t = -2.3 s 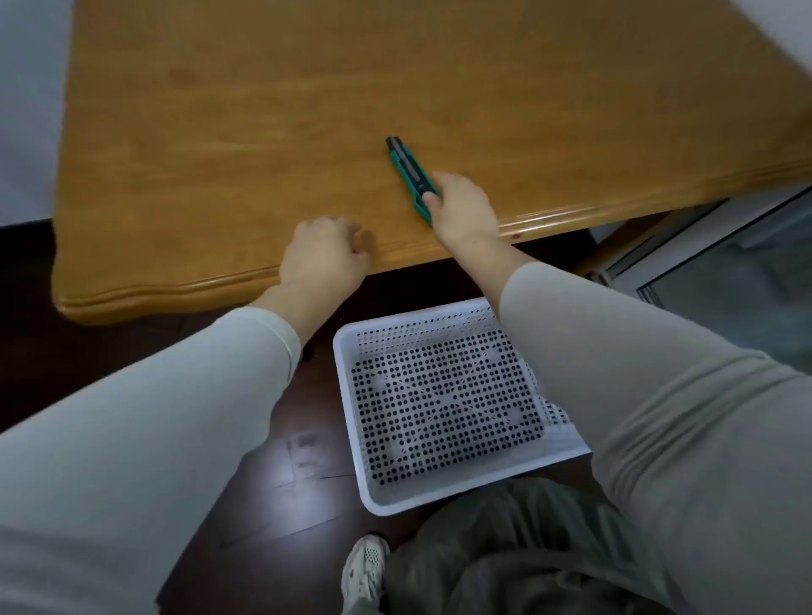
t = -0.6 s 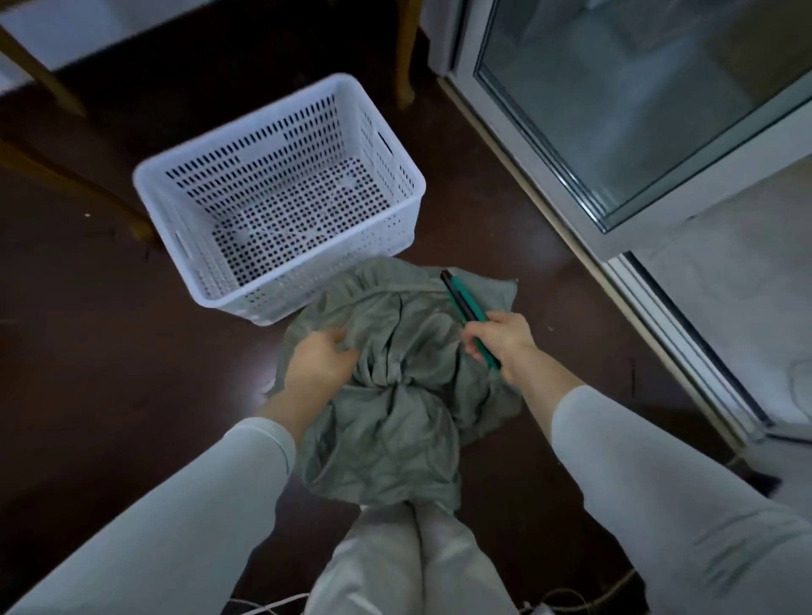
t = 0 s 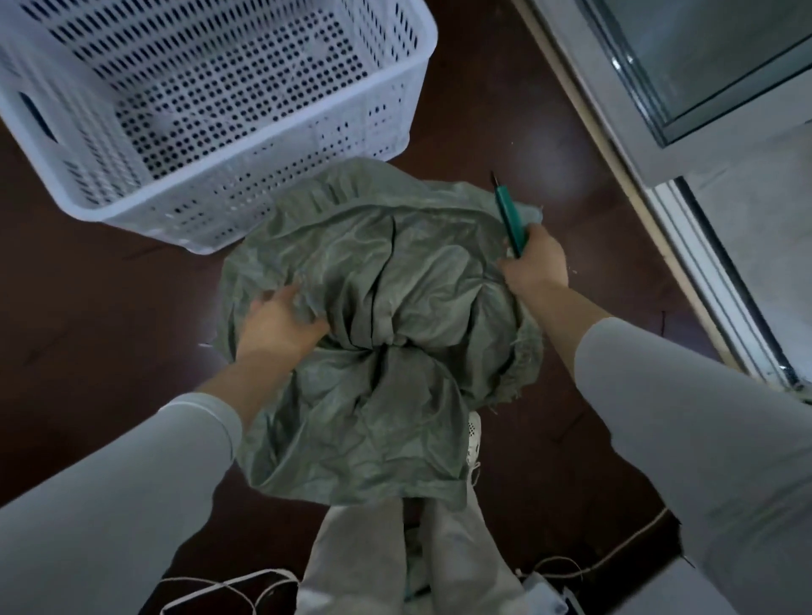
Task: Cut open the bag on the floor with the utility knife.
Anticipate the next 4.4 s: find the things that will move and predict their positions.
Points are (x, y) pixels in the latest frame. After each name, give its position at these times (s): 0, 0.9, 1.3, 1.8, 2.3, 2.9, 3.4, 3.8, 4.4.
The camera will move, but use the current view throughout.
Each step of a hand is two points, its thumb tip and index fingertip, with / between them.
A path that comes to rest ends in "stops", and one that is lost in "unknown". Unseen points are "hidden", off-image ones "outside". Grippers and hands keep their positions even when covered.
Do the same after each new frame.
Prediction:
green and black utility knife: (511, 223) (438, 324) (449, 326) (422, 408) (456, 375) (423, 297) (441, 290) (435, 268) (444, 348)
gray-green woven bag: (381, 323) (380, 323) (373, 313) (366, 309) (364, 307) (365, 320) (369, 316) (366, 308) (388, 318)
left hand: (326, 318)/(297, 284) (396, 278)/(291, 266) (366, 345)/(340, 328) (380, 353)/(354, 311) (356, 379)/(328, 343) (346, 408)/(360, 372) (395, 370)/(356, 334) (383, 383)/(383, 368) (457, 441)/(421, 387)
right hand: (503, 252)/(513, 243) (401, 341)/(412, 311) (426, 347)/(428, 339) (385, 419)/(396, 404) (426, 392)/(432, 379) (405, 332)/(417, 320) (416, 325)/(426, 314) (412, 303)/(423, 292) (393, 378)/(430, 371)

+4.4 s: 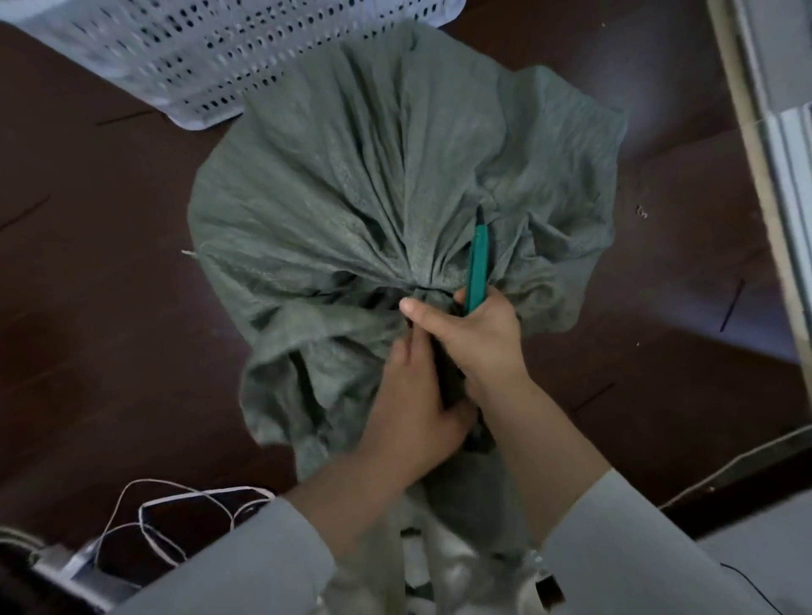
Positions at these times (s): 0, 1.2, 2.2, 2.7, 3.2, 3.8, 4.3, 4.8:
green and black utility knife: (478, 266) (494, 261) (465, 296) (519, 317) (490, 333) (480, 303) (478, 299) (495, 310)
gray-green woven bag: (406, 241) (401, 256) (411, 252) (404, 263) (407, 257) stops
black zip tie: (429, 289) (429, 289) (431, 308) (398, 321) (408, 311) (412, 302) stops
left hand: (475, 396)/(437, 318) (446, 363)/(440, 332) (424, 301)/(391, 324) (377, 331)/(381, 351) (382, 306)/(382, 324) (386, 304)/(385, 320) (386, 304)/(391, 317) (386, 300)/(377, 312)
right hand: (398, 298)/(452, 297) (428, 331)/(471, 299) (405, 336)/(449, 319) (492, 337)/(514, 303) (496, 345)/(471, 313) (486, 319)/(464, 287) (492, 320)/(465, 293) (477, 336)/(474, 317)

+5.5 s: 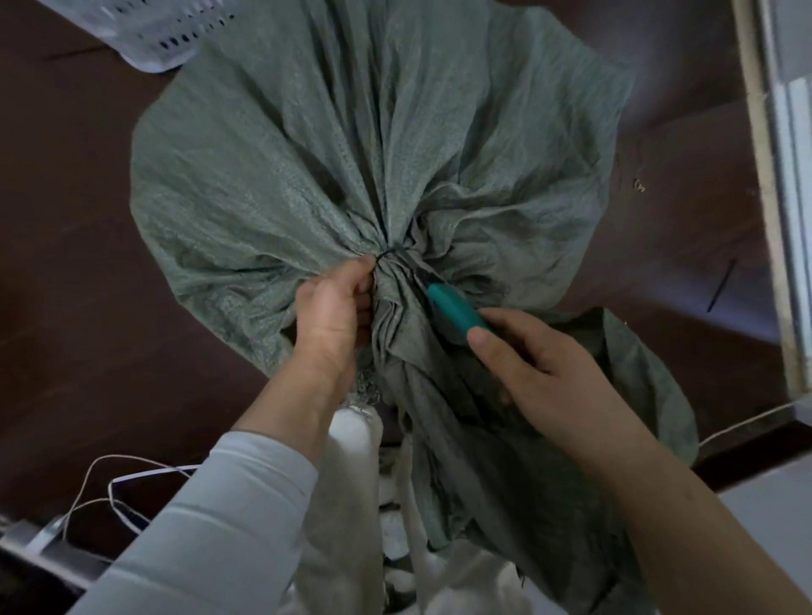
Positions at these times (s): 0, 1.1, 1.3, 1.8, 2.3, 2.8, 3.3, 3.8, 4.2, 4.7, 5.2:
green and black utility knife: (459, 312) (491, 336) (503, 340) (484, 316) (455, 298) (443, 328) (439, 320) (556, 353) (481, 323) (324, 247) (145, 142)
black zip tie: (386, 252) (388, 256) (392, 253) (389, 255) (388, 255) (375, 275) (385, 286) (365, 281) (379, 307) (262, 266) (226, 197)
left hand: (379, 257)/(371, 289) (376, 261)/(369, 293) (375, 261)/(368, 293) (380, 260)/(371, 293) (386, 261)/(374, 287) (377, 270)/(366, 301) (385, 286)/(405, 333) (351, 294)/(348, 329) (398, 339)/(422, 357) (266, 283)/(297, 324) (94, 263)/(104, 254)
right hand: (466, 329)/(456, 315) (460, 345)/(459, 316) (463, 373)/(451, 315) (460, 307)/(451, 319) (437, 297)/(448, 322) (426, 331)/(436, 347) (422, 323)/(436, 334) (523, 326)/(540, 377) (411, 331)/(438, 304) (244, 273)/(268, 231) (85, 183)/(88, 137)

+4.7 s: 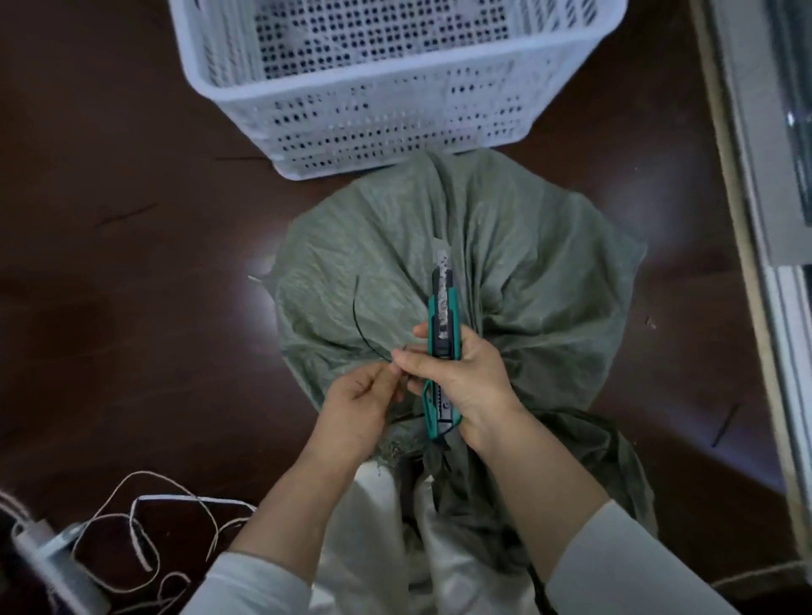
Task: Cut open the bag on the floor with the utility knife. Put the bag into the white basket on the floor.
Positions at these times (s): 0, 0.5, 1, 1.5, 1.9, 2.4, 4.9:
green and black utility knife: (443, 349) (380, 283) (472, 293) (730, 379) (746, 390) (589, 357) (634, 326)
gray-green woven bag: (463, 323) (463, 323) (463, 323) (455, 317) (439, 312) (461, 329) (466, 264)
black zip tie: (369, 342) (366, 297) (410, 291) (651, 365) (659, 354) (659, 354) hidden
left hand: (395, 361)/(406, 392) (316, 336)/(328, 333) (323, 300)/(336, 315) (517, 352)/(484, 354) (516, 392)/(435, 396) (470, 399)/(471, 375) (533, 299)/(512, 276)
right hand: (391, 355)/(410, 332) (328, 293)/(346, 275) (425, 277)/(448, 273) (708, 364)/(718, 365) (731, 378)/(739, 379) (556, 371)/(578, 353) (655, 314)/(649, 312)

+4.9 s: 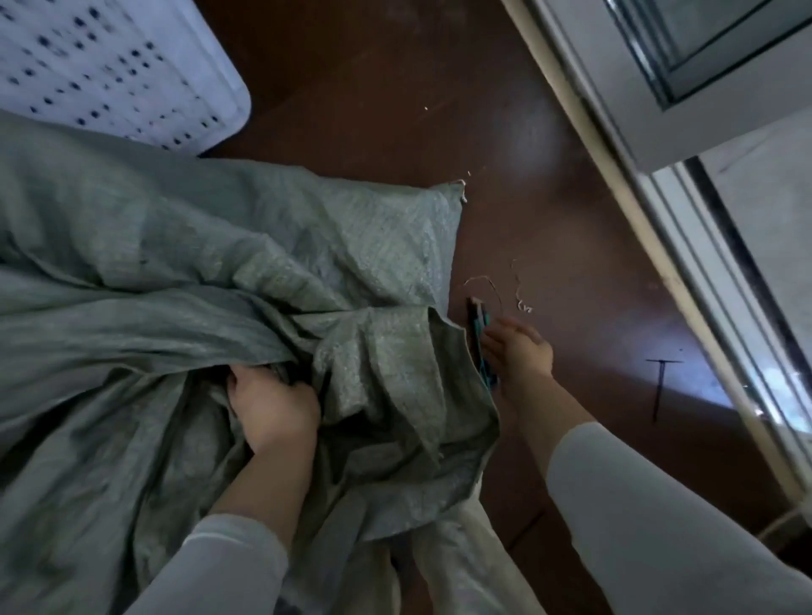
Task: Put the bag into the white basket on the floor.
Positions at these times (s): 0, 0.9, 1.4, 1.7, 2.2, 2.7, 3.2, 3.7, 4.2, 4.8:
green and black utility knife: (481, 342) (448, 417) stops
gray-green woven bag: (228, 336) outside outside outside (59, 468) outside outside outside (104, 503) (122, 519)
left hand: (284, 391)/(245, 362) outside outside outside (71, 578)/outside outside outside outside outside outside
right hand: (491, 327)/(489, 320) outside outside outside (76, 270)/(56, 138) outside unknown

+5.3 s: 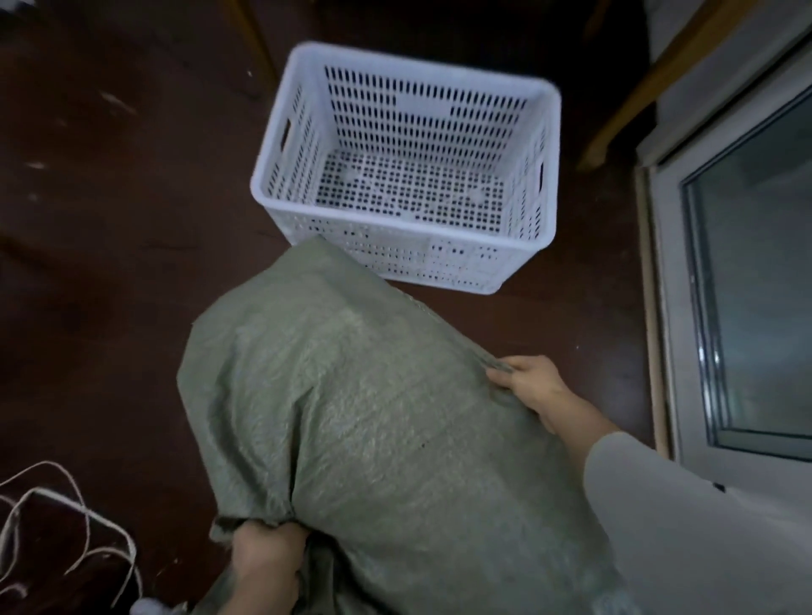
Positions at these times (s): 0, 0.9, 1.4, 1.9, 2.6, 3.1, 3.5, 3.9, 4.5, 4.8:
gray-green woven bag: (381, 450) (362, 88) outside outside outside (378, 17) (391, 42) (384, 55) (377, 70) (386, 39)
left hand: (304, 522)/(287, 522) (294, 247)/(290, 266) (387, 14)/(386, 45) (379, 105)/(388, 122) (315, 76)/(358, 113) (268, 102)/(306, 159) (309, 5)/(261, 70) (263, 3)/(182, 17) (234, 23)/(248, 37) (230, 9)/(231, 9)
right hand: (485, 375)/(487, 368) outside outside outside outside (424, 79)/(443, 75) (409, 113)/(406, 105) (473, 144)/(491, 122) (468, 170)/(483, 187) (484, 72)/(494, 111)

